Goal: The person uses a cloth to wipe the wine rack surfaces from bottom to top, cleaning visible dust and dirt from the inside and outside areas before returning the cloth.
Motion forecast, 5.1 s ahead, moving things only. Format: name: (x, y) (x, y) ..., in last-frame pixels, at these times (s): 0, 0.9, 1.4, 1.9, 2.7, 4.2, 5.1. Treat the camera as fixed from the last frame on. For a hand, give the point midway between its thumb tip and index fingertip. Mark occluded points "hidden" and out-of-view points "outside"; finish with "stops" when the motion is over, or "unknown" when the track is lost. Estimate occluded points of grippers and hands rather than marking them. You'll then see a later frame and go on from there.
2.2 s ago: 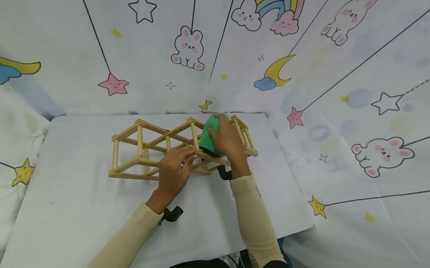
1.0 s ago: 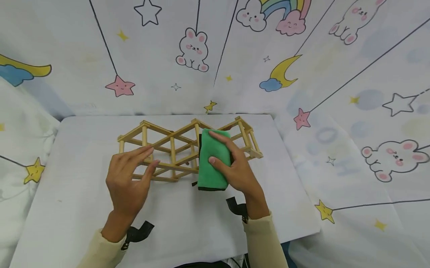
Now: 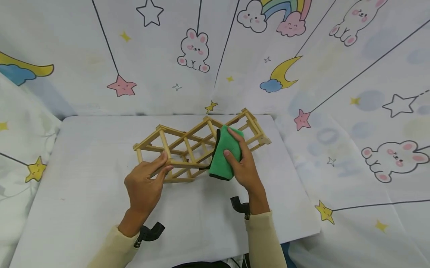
green cloth with black trim: (225, 153) (223, 158) (222, 161) (211, 181) (212, 176) (217, 132) (195, 140)
left hand: (169, 160) (183, 163) (184, 163) (183, 163) (174, 131) (177, 152) (183, 164)

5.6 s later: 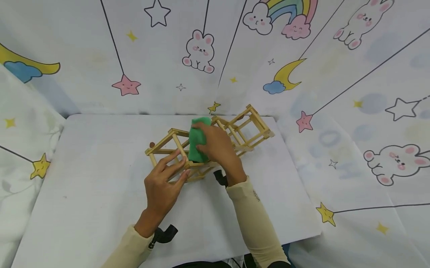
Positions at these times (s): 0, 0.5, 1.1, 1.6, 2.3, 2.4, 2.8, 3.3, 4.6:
green cloth with black trim: (200, 139) (201, 127) (191, 122) (185, 129) (187, 132) (188, 121) (209, 122) (196, 137) (196, 138)
right hand: (194, 131) (195, 129) (192, 115) (184, 122) (183, 125) (182, 121) (198, 121) (189, 136) (197, 124)

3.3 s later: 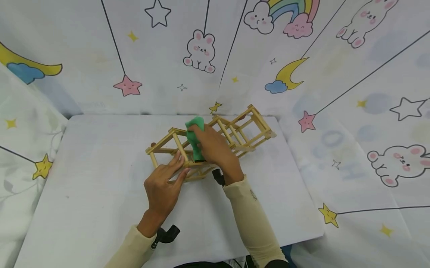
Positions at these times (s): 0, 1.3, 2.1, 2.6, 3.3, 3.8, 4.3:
green cloth with black trim: (197, 137) (197, 138) (197, 139) (204, 131) (206, 118) (195, 116) (198, 126)
right hand: (189, 136) (197, 124) (197, 124) (203, 120) (206, 108) (196, 111) (202, 114)

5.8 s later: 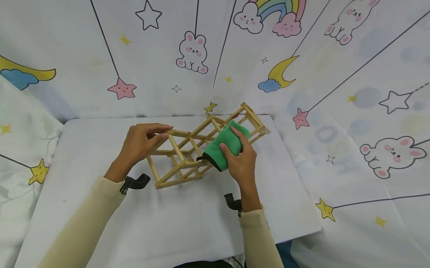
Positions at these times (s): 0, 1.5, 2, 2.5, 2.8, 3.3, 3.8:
green cloth with black trim: (225, 145) (214, 181) (207, 208) (208, 190) (183, 210) (187, 223) (198, 222)
left hand: (171, 132) (182, 146) stops
right hand: (227, 135) (211, 173) (200, 190) (195, 192) (172, 202) (174, 205) (187, 203)

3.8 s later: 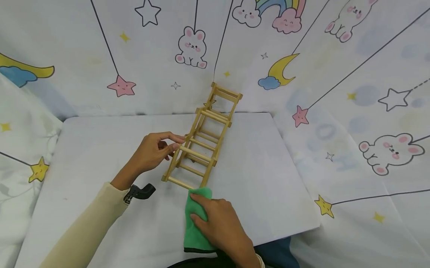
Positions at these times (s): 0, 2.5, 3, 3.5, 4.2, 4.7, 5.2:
green cloth with black trim: (200, 220) (210, 195) (214, 188) (208, 222) (175, 197) (172, 173) (179, 187)
right hand: (188, 201) (206, 182) (210, 179) (197, 198) (165, 174) (165, 167) unknown

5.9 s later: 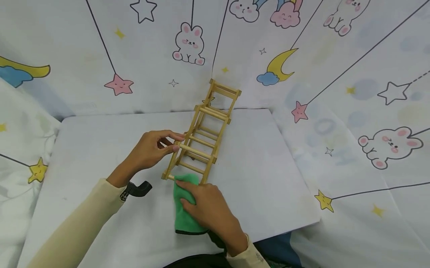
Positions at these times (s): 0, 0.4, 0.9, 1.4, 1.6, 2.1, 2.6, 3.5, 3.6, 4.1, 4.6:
wooden lattice wine rack: (203, 137) (202, 138) (202, 138) (203, 139) (203, 139) (202, 139) (198, 136) (187, 132) (187, 132) (184, 135) (187, 142)
green cloth with black trim: (189, 204) (190, 204) (206, 206) (214, 174) (228, 170) (234, 118) (225, 123) (248, 123) (248, 123) (245, 146) (264, 159)
left hand: (183, 145) (182, 144) (182, 145) (184, 145) (183, 144) (210, 164) (209, 160) (161, 139) (161, 138) (143, 125) (142, 119)
right hand: (179, 193) (180, 197) (192, 190) (213, 163) (228, 153) (240, 108) (228, 111) (254, 111) (253, 111) (250, 133) (271, 147)

